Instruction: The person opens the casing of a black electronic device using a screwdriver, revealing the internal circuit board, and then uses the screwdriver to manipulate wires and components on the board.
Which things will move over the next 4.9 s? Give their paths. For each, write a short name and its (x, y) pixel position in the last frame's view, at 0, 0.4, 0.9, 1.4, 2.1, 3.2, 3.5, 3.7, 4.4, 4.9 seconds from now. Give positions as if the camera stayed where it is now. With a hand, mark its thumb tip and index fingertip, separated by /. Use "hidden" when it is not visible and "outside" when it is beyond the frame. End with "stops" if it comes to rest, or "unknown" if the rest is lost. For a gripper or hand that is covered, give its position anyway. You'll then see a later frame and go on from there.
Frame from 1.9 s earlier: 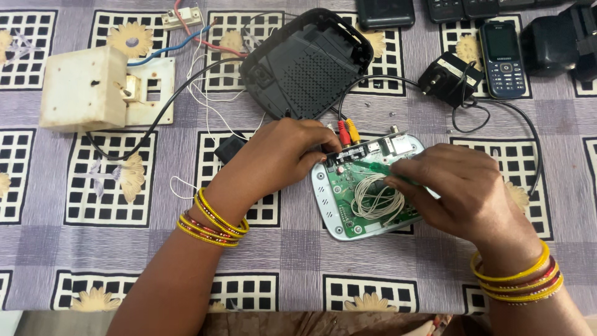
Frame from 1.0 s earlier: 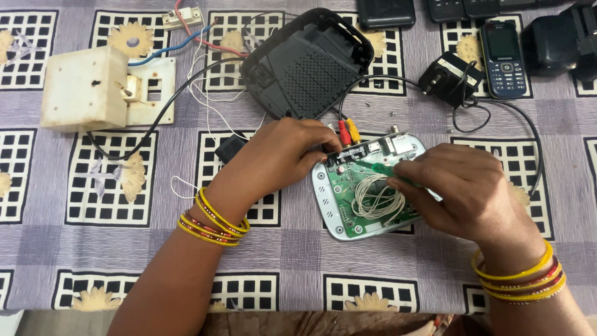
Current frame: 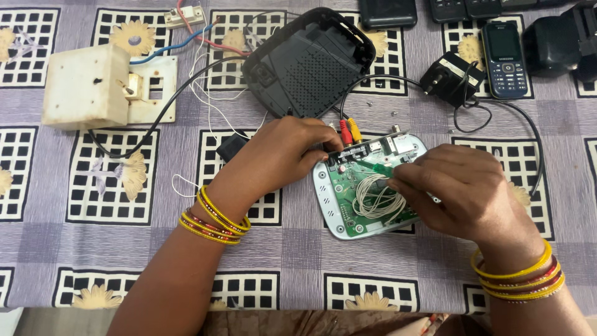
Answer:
green-handled screwdriver: (393, 172) (394, 173) (395, 174) (392, 178) (390, 173) (391, 173) (413, 163) (410, 166) (403, 167) (404, 167)
right hand: (392, 181)/(402, 176) (393, 182)/(403, 176) (393, 184)/(401, 176) (393, 188)/(400, 179) (393, 183)/(398, 176) (397, 185)/(401, 177) (414, 167)/(421, 170) (415, 163)/(423, 162) (404, 174)/(413, 167) (405, 172)/(415, 165)

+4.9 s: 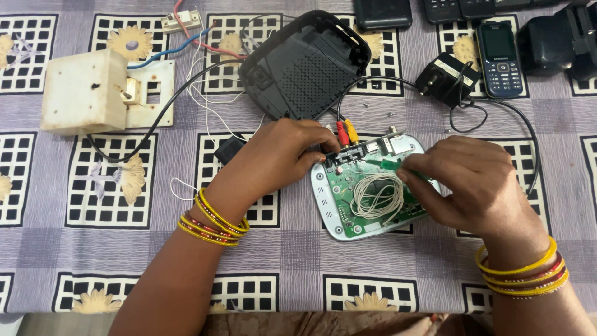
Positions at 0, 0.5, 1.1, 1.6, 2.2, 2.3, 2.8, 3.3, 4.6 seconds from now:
green-handled screwdriver: (400, 166) (422, 151) (416, 154) (412, 160) (410, 161) (411, 158) (406, 162) (406, 163) (415, 158)
right hand: (402, 170)/(412, 164) (427, 146)/(435, 153) (417, 153)/(428, 150) (419, 155)/(429, 155) (412, 158)/(422, 157) (413, 157)/(424, 155) (410, 163)/(420, 161) (409, 166)/(418, 162) (418, 158)/(428, 154)

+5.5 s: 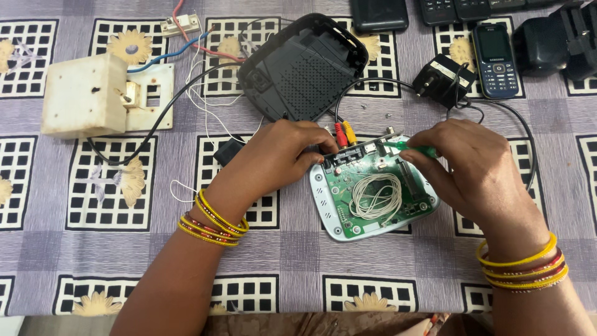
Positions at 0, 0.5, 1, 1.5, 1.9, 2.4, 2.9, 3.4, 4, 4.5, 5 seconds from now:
green-handled screwdriver: (409, 147) (408, 151) (424, 144) (418, 147) (427, 147) (446, 125) (443, 128) (442, 132) (447, 131) (443, 137) (441, 137)
right hand: (403, 154)/(417, 147) (402, 160)/(417, 153) (426, 142)/(439, 144) (414, 146)/(428, 146) (426, 142)/(438, 145) (455, 112)/(464, 121) (456, 109)/(462, 118) (454, 109)/(461, 118) (459, 107)/(468, 117) (456, 114)/(462, 126) (447, 116)/(456, 123)

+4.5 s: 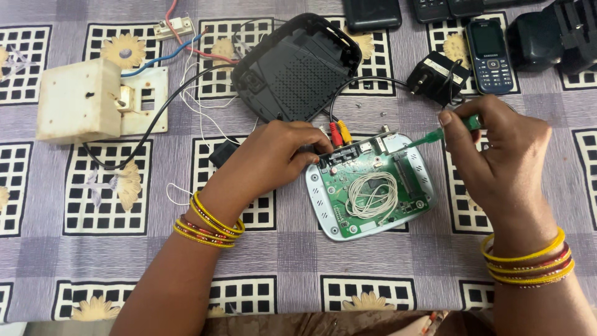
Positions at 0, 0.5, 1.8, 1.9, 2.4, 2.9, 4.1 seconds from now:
green-handled screwdriver: (436, 134) (434, 135) (432, 150) (432, 152) (428, 152) (429, 167) (438, 162)
right hand: (447, 112)/(454, 123) (439, 114)/(448, 120) (433, 128)/(442, 137) (434, 129)/(442, 138) (430, 136)/(438, 142) (427, 154)/(439, 163) (436, 137)/(446, 148)

